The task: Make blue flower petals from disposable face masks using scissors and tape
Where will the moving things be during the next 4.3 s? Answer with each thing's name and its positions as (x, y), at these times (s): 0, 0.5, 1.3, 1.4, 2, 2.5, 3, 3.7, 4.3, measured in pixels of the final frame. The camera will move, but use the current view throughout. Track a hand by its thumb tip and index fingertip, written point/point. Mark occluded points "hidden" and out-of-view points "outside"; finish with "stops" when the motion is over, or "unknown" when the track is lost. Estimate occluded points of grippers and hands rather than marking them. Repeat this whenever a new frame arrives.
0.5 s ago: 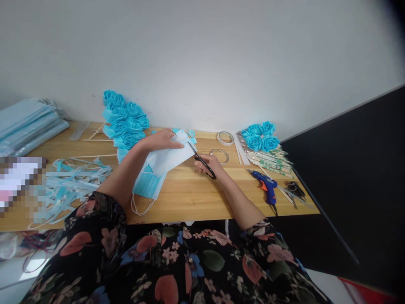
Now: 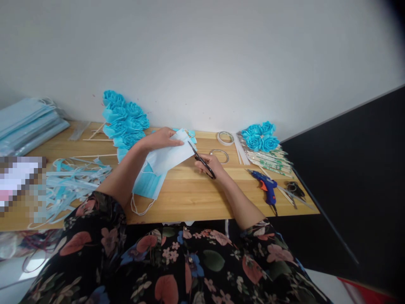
right hand: (191, 163)/(190, 159) (193, 162)/(191, 160) (194, 162)/(193, 163) stops

